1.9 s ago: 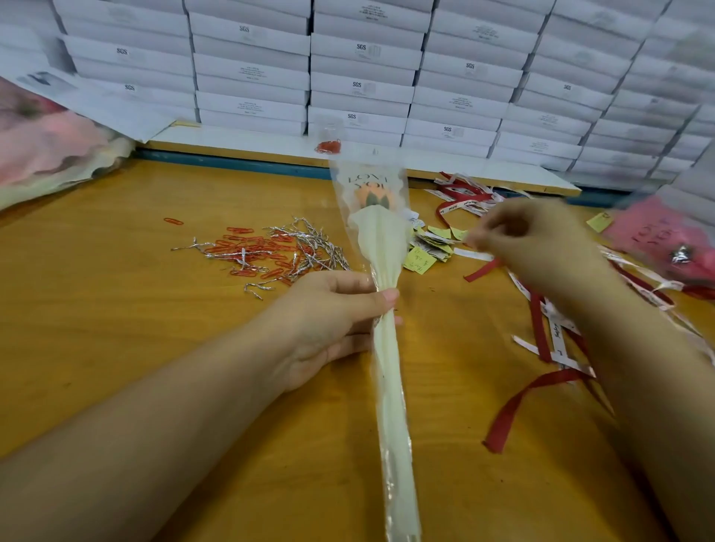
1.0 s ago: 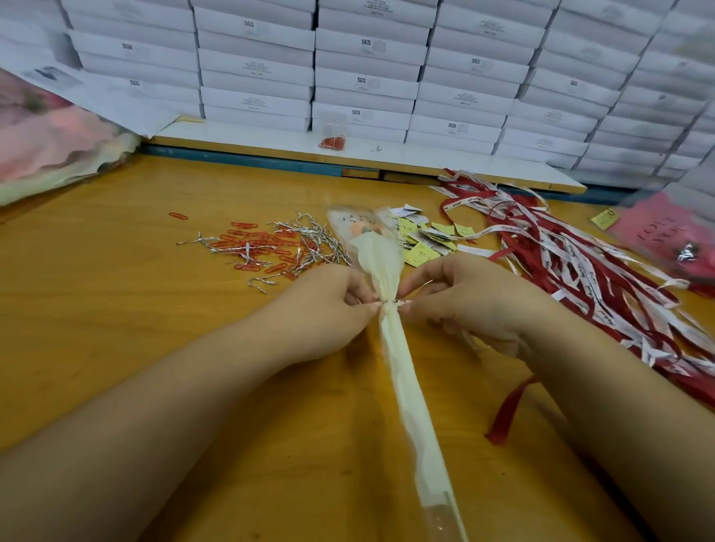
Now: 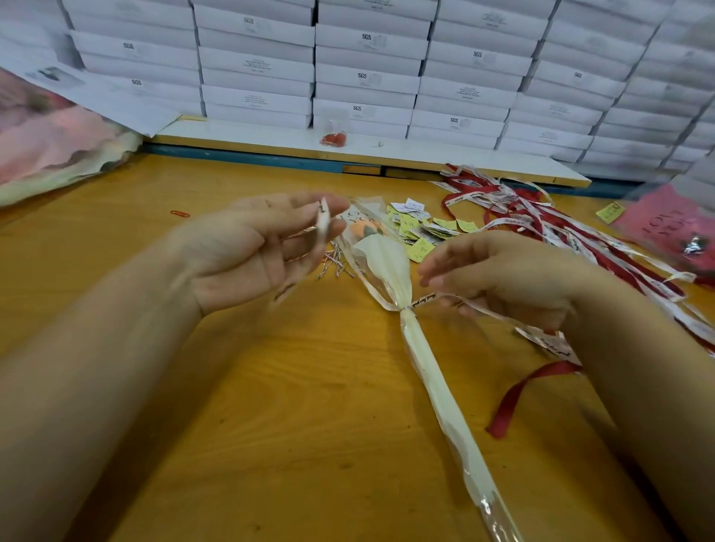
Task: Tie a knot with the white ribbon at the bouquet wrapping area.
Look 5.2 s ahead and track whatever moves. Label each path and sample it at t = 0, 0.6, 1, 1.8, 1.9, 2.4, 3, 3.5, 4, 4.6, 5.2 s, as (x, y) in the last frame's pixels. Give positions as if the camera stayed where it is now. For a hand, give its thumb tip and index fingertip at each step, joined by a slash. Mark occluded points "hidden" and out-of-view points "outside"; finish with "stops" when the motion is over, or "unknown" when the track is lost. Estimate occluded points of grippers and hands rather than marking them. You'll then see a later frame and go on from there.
wrapped orange rose bouquet: (406, 311) (406, 311) (406, 311) (406, 311) (406, 311) (406, 311) (406, 311) (381, 321) (385, 321) (390, 319) (377, 316)
white printed ribbon: (407, 306) (396, 309) (410, 304) (407, 304) (403, 304) (402, 299) (398, 297) (389, 291) (386, 293) (388, 274) (387, 271)
left hand: (321, 218)/(340, 214) (363, 239)/(365, 247) (409, 282)/(409, 289) (415, 298)/(416, 298) (408, 293)/(411, 299) (407, 272)/(407, 290) (406, 276)/(407, 293) (390, 262)/(400, 270) (382, 259)/(376, 279) (395, 290)/(402, 248) (379, 243)/(389, 281)
right hand: (430, 297)/(416, 279) (426, 261)/(410, 267) (404, 261)/(403, 269) (381, 277)/(379, 277) (381, 285)/(368, 262) (406, 286)/(403, 288) (398, 270)/(386, 271) (395, 289)/(382, 272) (392, 312)/(383, 286) (401, 248)/(390, 266) (423, 224)/(416, 234)

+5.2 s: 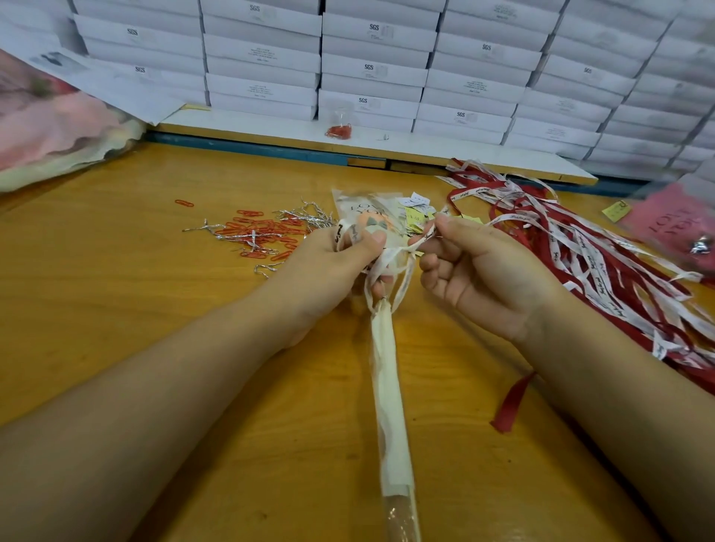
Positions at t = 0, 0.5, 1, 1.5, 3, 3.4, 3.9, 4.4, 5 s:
wrapped orange rose bouquet: (382, 306) (382, 305) (406, 305) (405, 306) (375, 295) (381, 292) (382, 290) (383, 291) (384, 278)
white printed ribbon: (391, 263) (390, 263) (397, 266) (411, 275) (390, 282) (386, 278) (383, 283) (384, 287) (384, 273)
left hand: (384, 234)/(393, 273) (360, 225)/(381, 248) (398, 242)/(397, 228) (414, 268)/(425, 279) (381, 263)/(388, 277) (377, 255)/(388, 259) (384, 296)/(377, 288) (378, 290)/(385, 289) (384, 275)/(370, 287)
right hand: (429, 216)/(422, 226) (429, 218)/(421, 233) (428, 214)/(417, 231) (423, 211)/(410, 230) (436, 235)/(467, 191) (398, 275)/(405, 273) (388, 301)/(385, 293) (389, 293)/(380, 295) (388, 274)/(389, 281)

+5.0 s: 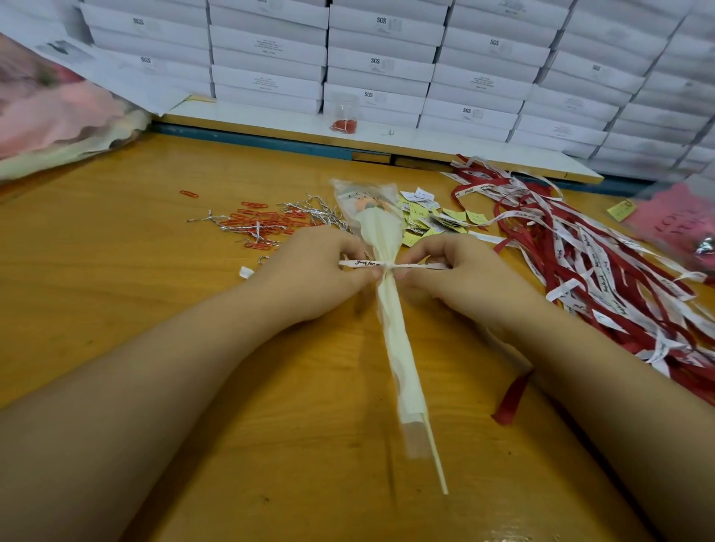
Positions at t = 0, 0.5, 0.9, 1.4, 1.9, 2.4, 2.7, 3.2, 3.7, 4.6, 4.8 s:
wrapped orange rose bouquet: (387, 270) (380, 270) (382, 274) (380, 275) (379, 277) (386, 280) (388, 276) (385, 279) (359, 288) (368, 294) (369, 297)
white printed ribbon: (387, 265) (380, 266) (384, 270) (383, 271) (382, 271) (388, 277) (390, 272) (383, 276) (362, 287) (384, 278) (381, 278)
left hand: (387, 267)/(372, 279) (361, 253)/(356, 268) (380, 271)/(376, 269) (377, 270)/(383, 279) (374, 274)/(402, 250) (378, 273)/(402, 252) (375, 263)/(404, 243) (370, 287)/(344, 294) (365, 230)/(337, 274) (394, 269)/(395, 283) (393, 275)/(402, 270)
right hand: (390, 266)/(391, 273) (400, 253)/(398, 269) (390, 271)/(384, 271) (386, 267)/(385, 287) (383, 275)/(379, 289) (397, 272)/(396, 291) (406, 267)/(406, 284) (393, 254)/(409, 288) (394, 260)/(409, 294) (389, 258)/(381, 270) (383, 247)/(381, 256)

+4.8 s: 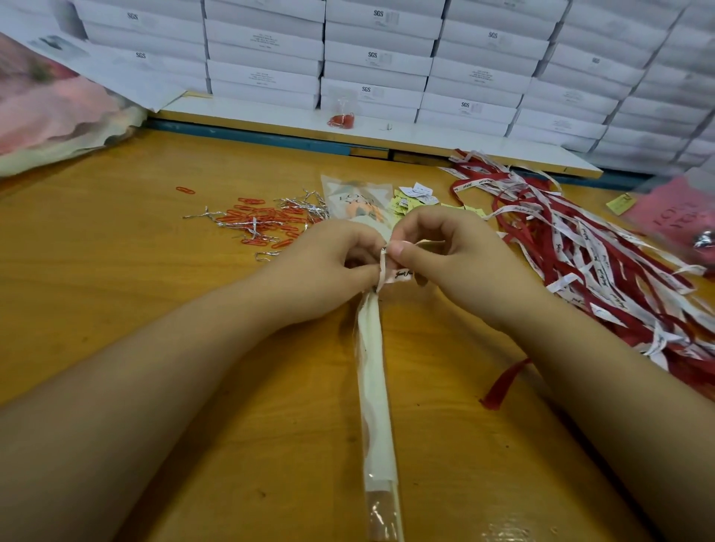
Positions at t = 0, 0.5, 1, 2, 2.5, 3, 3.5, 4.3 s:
white printed ribbon: (382, 274) (397, 279) (385, 261) (369, 276) (365, 279) (369, 280) (377, 283) (378, 282)
left hand: (394, 271)/(403, 266) (396, 286)/(417, 275) (387, 258)/(400, 252) (382, 248)/(384, 260) (384, 253)/(380, 262) (387, 259)/(380, 266) (371, 271)/(397, 270) (376, 281)/(388, 275)
right hand: (384, 242)/(382, 252) (391, 259)/(387, 257) (402, 266)/(406, 280) (373, 279)/(383, 263) (369, 281)/(378, 227) (365, 285)/(375, 227) (369, 288)/(381, 278) (365, 293)/(377, 275)

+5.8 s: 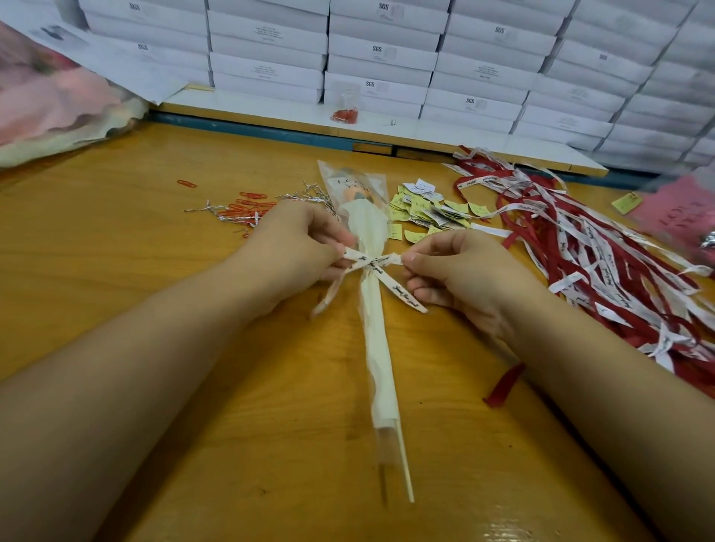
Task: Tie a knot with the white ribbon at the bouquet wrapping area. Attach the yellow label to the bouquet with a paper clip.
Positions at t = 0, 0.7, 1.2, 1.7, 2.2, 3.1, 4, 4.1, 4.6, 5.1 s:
wrapped orange rose bouquet: (370, 267) (365, 265) (363, 272) (362, 273) (370, 267) (371, 269) (406, 262) (423, 281) (471, 437) (495, 506)
white printed ribbon: (371, 263) (366, 260) (380, 265) (374, 269) (370, 264) (371, 266) (398, 258) (413, 282) (476, 454) (497, 524)
left hand: (339, 250)/(358, 247) (314, 242)/(331, 248) (387, 260)/(391, 261) (379, 243)/(385, 250) (343, 257)/(354, 245) (346, 256)/(333, 271) (369, 194)/(363, 200) (335, 165)/(341, 183) (294, 201)/(300, 199) (339, 211)/(337, 210)
right hand: (399, 259)/(397, 261) (400, 246)/(395, 254) (365, 276)/(382, 222) (388, 257)/(391, 247) (379, 257)/(385, 274) (392, 261)/(391, 279) (388, 253)/(392, 273) (415, 282)/(400, 294) (451, 326)/(434, 359) (447, 225)/(443, 226)

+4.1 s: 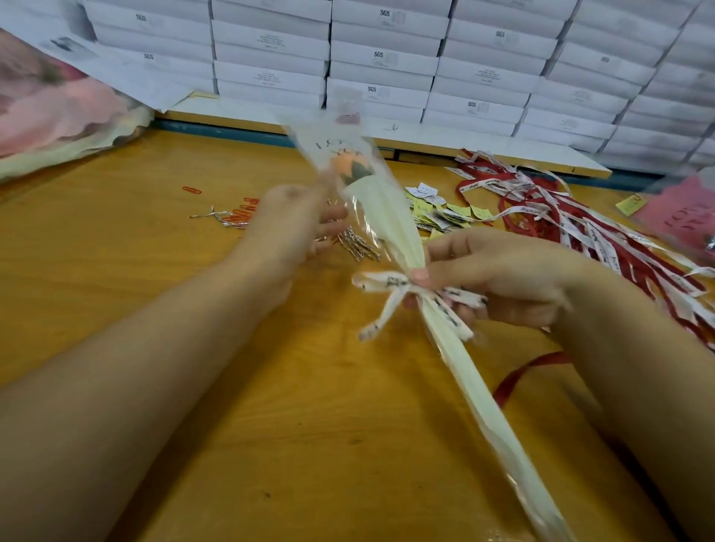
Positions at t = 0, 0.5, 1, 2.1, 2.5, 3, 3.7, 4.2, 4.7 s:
wrapped orange rose bouquet: (421, 285) (470, 441) (495, 511) (505, 503) (503, 500) (514, 503) (518, 505) (525, 507) (535, 509)
white printed ribbon: (411, 286) (476, 459) (497, 530) (473, 509) (460, 508) hidden hidden hidden hidden
yellow paper label: hidden (438, 243) (435, 237) (351, 198) (344, 202) (355, 213) (357, 226) (355, 231) (367, 237)
left hand: (333, 170)/(339, 188) (292, 206)/(298, 204) (338, 216)/(336, 214) (338, 216)/(352, 201) (337, 204)/(353, 209) (352, 219)/(341, 176) (352, 212)/(351, 208) (349, 223)/(355, 205) (359, 218)/(362, 220)
right hand: (412, 287)/(398, 298) (448, 330)/(433, 363) (445, 228)/(441, 230) (371, 188)/(370, 196) (361, 209)/(363, 220) (362, 193)/(361, 199) (366, 199)/(363, 210) (382, 204)/(382, 219) (360, 209)/(363, 225)

